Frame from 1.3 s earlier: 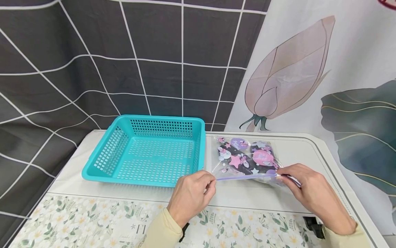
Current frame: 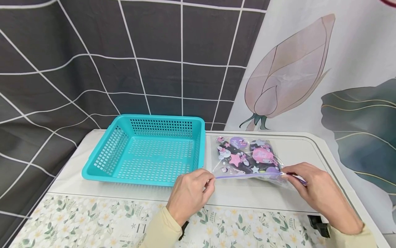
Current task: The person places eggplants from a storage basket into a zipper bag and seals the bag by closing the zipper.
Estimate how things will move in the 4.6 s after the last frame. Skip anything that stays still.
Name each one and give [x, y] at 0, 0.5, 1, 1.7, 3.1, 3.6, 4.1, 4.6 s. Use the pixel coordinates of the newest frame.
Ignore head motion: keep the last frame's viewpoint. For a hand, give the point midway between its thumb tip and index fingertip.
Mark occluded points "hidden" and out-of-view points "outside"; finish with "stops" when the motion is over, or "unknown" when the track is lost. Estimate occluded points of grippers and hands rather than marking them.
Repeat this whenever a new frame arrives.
right hand: [286, 176] [288, 174] [289, 174] [291, 174] [298, 173] [299, 172] [303, 173] [305, 173]

